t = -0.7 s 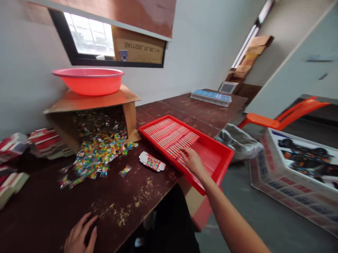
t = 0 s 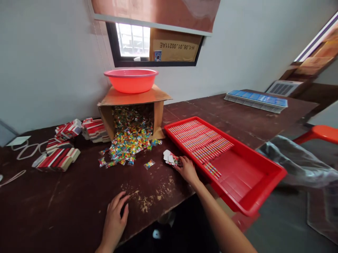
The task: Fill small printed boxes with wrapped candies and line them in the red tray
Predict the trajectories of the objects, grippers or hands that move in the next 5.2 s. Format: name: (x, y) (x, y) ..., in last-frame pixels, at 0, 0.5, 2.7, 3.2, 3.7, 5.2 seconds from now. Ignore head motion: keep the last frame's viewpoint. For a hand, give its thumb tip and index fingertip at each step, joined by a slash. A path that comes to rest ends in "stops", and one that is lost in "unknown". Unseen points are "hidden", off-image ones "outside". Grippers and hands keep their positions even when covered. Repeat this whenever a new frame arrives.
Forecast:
small printed candy box: hidden hidden hidden hidden outside (132, 217)

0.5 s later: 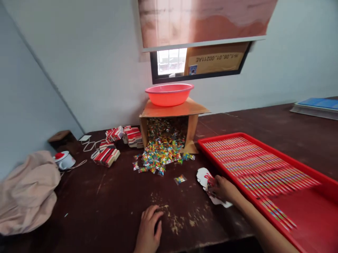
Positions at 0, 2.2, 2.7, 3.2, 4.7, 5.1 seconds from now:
small printed candy box: hidden hidden hidden outside (167, 232) (176, 237)

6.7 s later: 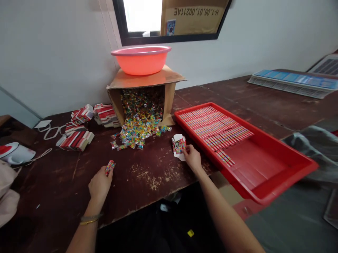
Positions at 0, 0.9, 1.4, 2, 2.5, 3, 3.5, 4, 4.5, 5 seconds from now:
small printed candy box: (181, 145) (145, 212) (154, 207) (156, 241) (154, 244) (142, 208) (120, 194) (154, 197) (148, 197) (151, 200)
wrapped candy: hidden hidden hidden hidden hidden hidden (141, 164) (155, 183) hidden hidden
left hand: (111, 169)/(106, 169) (157, 227)/(158, 215) (156, 199)/(151, 187) (154, 217)/(155, 207) (154, 234)/(162, 218) (141, 208)/(140, 190) (126, 193)/(129, 193) (159, 200)/(160, 190) (155, 199)/(156, 191) (150, 199)/(156, 195)
right hand: (185, 149)/(186, 149) (150, 213)/(149, 213) (157, 197)/(161, 190) (159, 227)/(155, 219) (154, 221)/(150, 225) (151, 196)/(145, 190) (140, 187)/(138, 168) (158, 183)/(157, 182) (157, 189)/(151, 187) (151, 198)/(147, 191)

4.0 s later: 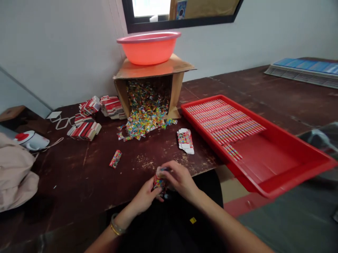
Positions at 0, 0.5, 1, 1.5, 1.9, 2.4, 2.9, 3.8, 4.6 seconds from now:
small printed candy box: (159, 183) (154, 183) (157, 186) (151, 188) (139, 166) (118, 159) stops
small printed candy box: hidden hidden hidden hidden hidden hidden (185, 140) (171, 159) (159, 183)
left hand: (164, 187)/(165, 179) (160, 186)/(161, 179) (156, 185)/(161, 182) (154, 189)/(158, 179) (131, 169)/(129, 160) (120, 163)/(115, 155) (127, 170)/(126, 160) (162, 181)/(165, 174) (163, 190)/(163, 179)
right hand: (164, 171)/(162, 171) (162, 177)/(156, 175) (156, 184)/(153, 178) (155, 180)/(148, 177) (145, 165)/(140, 162) (126, 154)/(119, 153) (188, 148)/(187, 143) (172, 153)/(178, 146) (164, 172)/(162, 175)

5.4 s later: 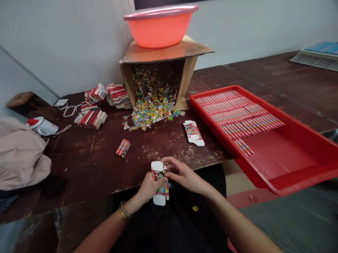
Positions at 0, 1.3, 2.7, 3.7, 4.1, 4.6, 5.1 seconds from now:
small printed candy box: (160, 183) (164, 208) (134, 177) (159, 177) (161, 178) (162, 174) (151, 177)
wrapped candy: hidden hidden (152, 133) (164, 172) hidden hidden hidden
left hand: (167, 176)/(164, 179) (164, 189)/(170, 188) (132, 174)/(135, 169) (165, 185)/(165, 174) (157, 168)/(168, 174) (160, 173)/(165, 169) (154, 177)/(159, 171)
right hand: (165, 174)/(161, 166) (165, 186)/(161, 192) (153, 136)/(149, 132) (169, 171)/(167, 172) (165, 169)/(162, 171) (161, 172)/(157, 169) (154, 169)/(148, 166)

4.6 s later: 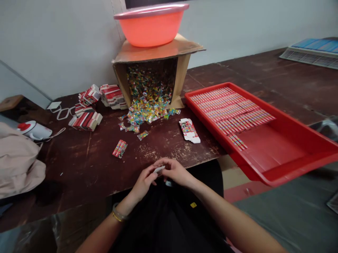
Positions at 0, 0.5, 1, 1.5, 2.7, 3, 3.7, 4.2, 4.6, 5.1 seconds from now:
stack of flat printed boxes: (189, 130) (189, 130) (189, 130) (189, 130) (185, 122) (189, 127) (195, 134) stops
small printed candy box: (159, 174) (148, 177) (139, 173) (122, 150) stops
small printed candy box: hidden hidden hidden hidden (187, 124) (193, 129) (154, 170) (151, 174) (158, 177) (163, 180)
left hand: (157, 172)/(162, 168) (151, 177)/(156, 171) (145, 171)/(148, 166) (115, 154)/(115, 149) (162, 178)/(167, 173) (159, 177)/(164, 172) (158, 167)/(162, 160) (161, 179)/(161, 173) (168, 190)/(167, 186) (170, 176)/(165, 180)
right hand: (158, 171)/(153, 168) (151, 169)/(145, 166) (143, 171)/(139, 162) (124, 145)/(126, 141) (185, 128)/(188, 126) (194, 130)/(197, 126) (161, 176)/(160, 164) (163, 174)/(157, 165) (160, 178)/(159, 179) (166, 169)/(165, 162)

